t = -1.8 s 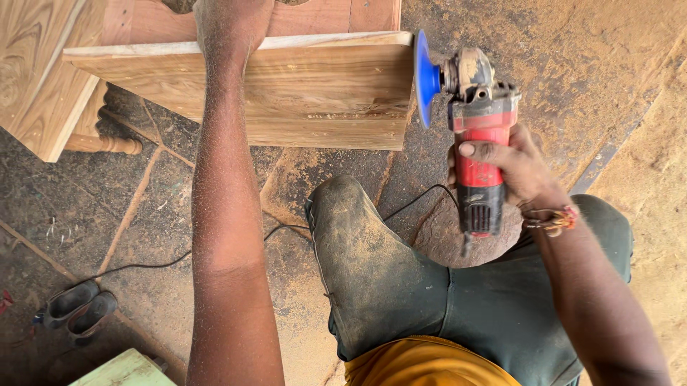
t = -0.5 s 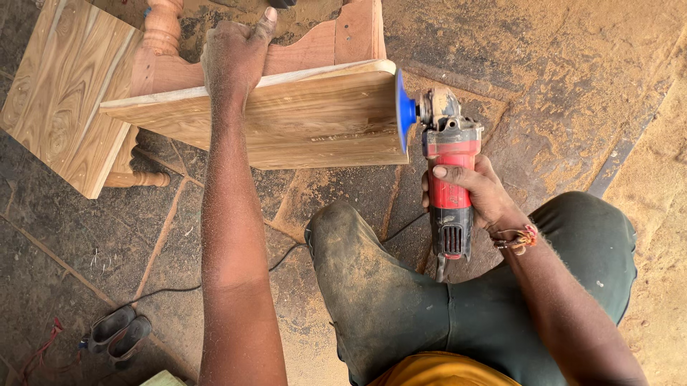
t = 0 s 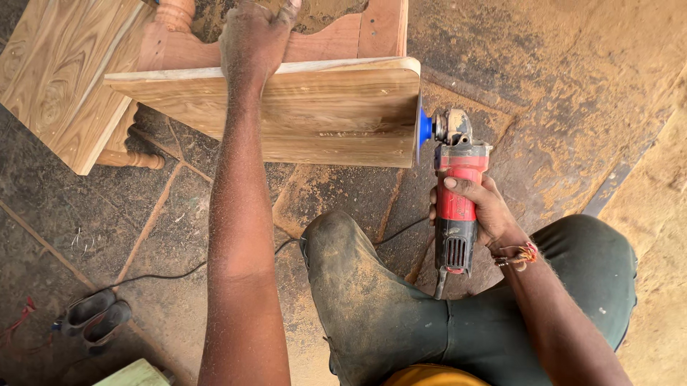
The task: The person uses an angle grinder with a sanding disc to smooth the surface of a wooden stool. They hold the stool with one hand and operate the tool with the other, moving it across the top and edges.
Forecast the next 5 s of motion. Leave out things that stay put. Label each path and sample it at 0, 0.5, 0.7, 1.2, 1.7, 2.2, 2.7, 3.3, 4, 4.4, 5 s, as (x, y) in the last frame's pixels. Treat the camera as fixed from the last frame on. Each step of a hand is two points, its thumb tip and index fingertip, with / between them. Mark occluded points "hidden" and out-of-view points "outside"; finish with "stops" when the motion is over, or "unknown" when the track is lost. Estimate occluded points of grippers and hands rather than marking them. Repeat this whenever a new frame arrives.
red angle grinder with blue sanding disc: (459, 180) (467, 182) (505, 162) (518, 151) (520, 152) (512, 141) (546, 177) (661, 204) outside outside outside
wooden stool with turned legs: (284, 91) (288, 95) (281, 97) (253, 98) (264, 101) (278, 104) (229, 109) (316, 49) (378, 39) (392, 53) (426, 60)
left hand: (297, 2)/(274, 49) (299, 6)/(278, 54) (282, 4)/(270, 37) (369, 52)/(336, 44) (267, 6)/(263, 20) (265, 18)/(252, 29) (65, 123)/(84, 117) outside outside outside (600, 4)/outside
right hand: (450, 182)/(442, 171) (459, 180)/(452, 174) (497, 163)/(488, 158) (515, 139)/(502, 141) (512, 144)/(507, 140) (502, 140)/(497, 131) (543, 169)/(534, 165) (672, 189)/(651, 182) outside outside outside

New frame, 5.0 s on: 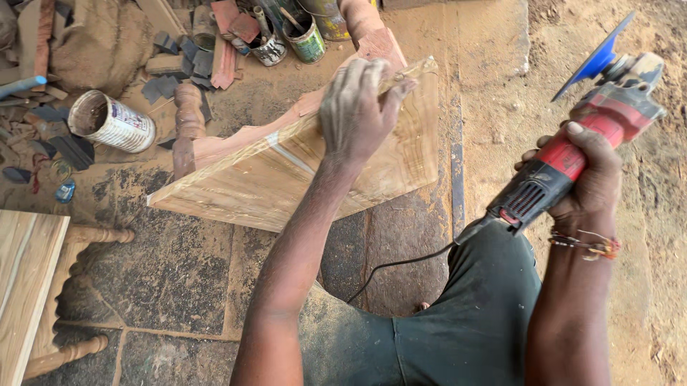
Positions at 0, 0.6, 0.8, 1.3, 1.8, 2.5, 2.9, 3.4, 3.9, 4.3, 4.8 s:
red angle grinder with blue sanding disc: (580, 139) (631, 167) (559, 213) (431, 229) (476, 236) (452, 242) (491, 238) (506, 246) (487, 229) (489, 233) (504, 237)
wooden stool with turned legs: (306, 139) (345, 172) (350, 190) (351, 196) (351, 200) (351, 208) (347, 210) (331, 211) stops
left hand: (400, 81)/(370, 64) (351, 131)/(332, 159) (357, 157)/(341, 177) (346, 168)/(344, 188) (344, 177)/(340, 197) (340, 180)/(337, 200) (338, 184)/(334, 203) (318, 182)/(309, 193) unknown
right hand: (577, 130)/(567, 124) (579, 181)/(590, 167) (535, 235)/(551, 203) (437, 258)/(456, 235) (473, 259)/(493, 237) (456, 266)/(477, 240) (480, 259)/(500, 238) (494, 260)/(494, 250) (478, 249)/(491, 221) (478, 252)/(486, 234) (491, 254)/(495, 241)

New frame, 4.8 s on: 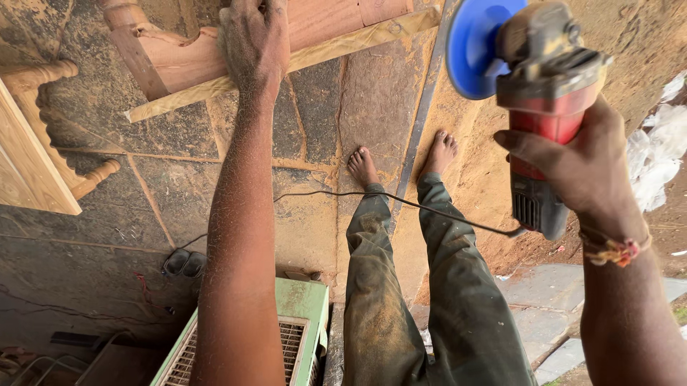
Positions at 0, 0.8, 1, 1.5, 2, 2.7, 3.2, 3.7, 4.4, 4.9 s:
red angle grinder with blue sanding disc: (544, 105) (522, 98) (522, 99) (511, 92) (533, 96) (542, 101) (529, 91) (539, 90) (532, 80) (559, 55)
wooden stool with turned legs: (281, 41) (279, 38) (281, 38) (279, 36) (278, 39) (275, 38) (275, 37) (277, 37) (283, 23) outside
left hand: outside/(266, 5) outside/(268, 8) outside outside/(265, 4) outside/(266, 8) outside/(260, 9) outside/(255, 10) outside/(261, 5) outside/(260, 7) outside
right hand: (508, 138)/(528, 107) (492, 130)/(503, 99) (499, 122)/(502, 100) (485, 126)/(521, 79) (507, 111)/(512, 94) (502, 118)/(517, 95) (496, 117)/(517, 90) (508, 117)/(520, 95) (507, 105)/(509, 82) (552, 70)/(531, 53)

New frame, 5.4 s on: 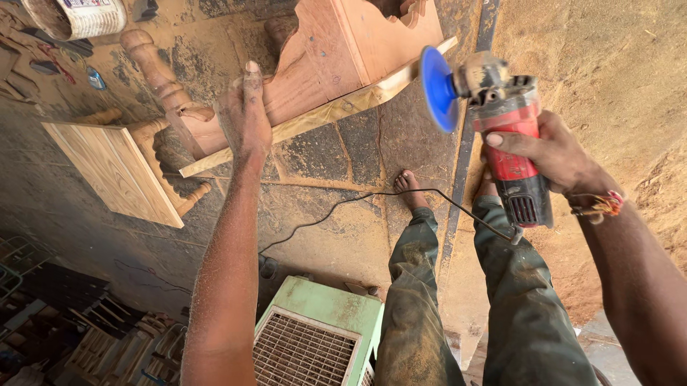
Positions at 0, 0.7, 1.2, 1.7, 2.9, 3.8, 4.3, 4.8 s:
red angle grinder with blue sanding disc: (505, 129) (480, 151) (518, 144) (450, 154) (495, 149) (499, 158) (445, 156) (508, 146)
wooden stool with turned legs: (306, 80) (278, 105) (277, 105) (264, 110) (272, 115) (275, 113) (271, 113) (278, 115)
left hand: (251, 63)/(258, 98) (279, 64)/(283, 79) (276, 60)/(285, 91) (283, 65)/(292, 84) (286, 66)/(287, 78) (284, 66)/(283, 77) (289, 70)/(289, 82) (283, 67)/(284, 85)
right hand: (491, 141)/(488, 131) (463, 185)/(493, 140) (491, 165)/(503, 147) (429, 183)/(463, 136) (466, 172)/(487, 146) (463, 180)/(496, 142) (431, 190)/(461, 143) (483, 166)/(493, 145)

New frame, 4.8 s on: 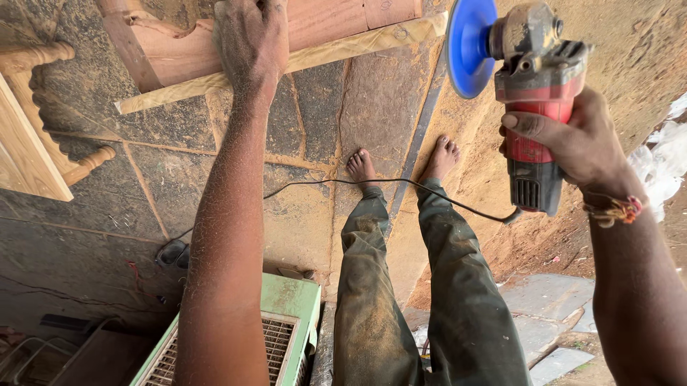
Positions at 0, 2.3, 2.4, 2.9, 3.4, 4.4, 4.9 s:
red angle grinder with blue sanding disc: (537, 102) (609, 138) (600, 133) (292, 162) (450, 153) (513, 136) (519, 141)
wooden stool with turned legs: (277, 39) (268, 72) stops
right hand: (511, 123)/(515, 102) (554, 162)/(607, 122) (540, 167)/(597, 122) (322, 188)/(320, 149) (440, 180)/(471, 155) (486, 171)/(531, 133) (485, 171)/(517, 136)

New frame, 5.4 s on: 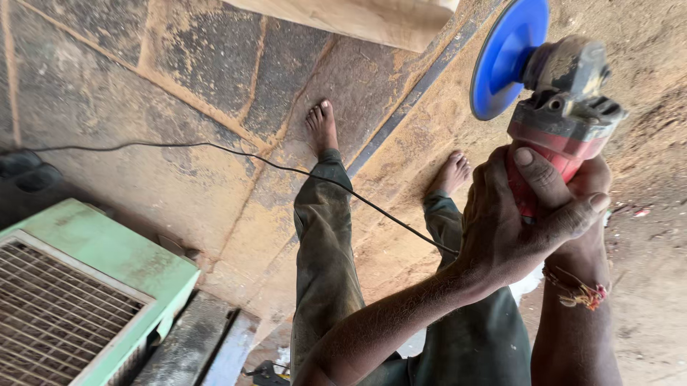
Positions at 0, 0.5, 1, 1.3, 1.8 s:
red angle grinder with blue sanding disc: (558, 129) (536, 100) (521, 99) (549, 108) (544, 116)
left hand: (599, 197)/(534, 153) (580, 178)/(523, 133) (578, 169)/(520, 125) (584, 182)/(523, 134) (586, 183)/(526, 134)
right hand: (516, 149)/(537, 126) (498, 129)/(525, 108) (488, 127)/(516, 104) (501, 130)/(531, 108) (497, 138)/(532, 118)

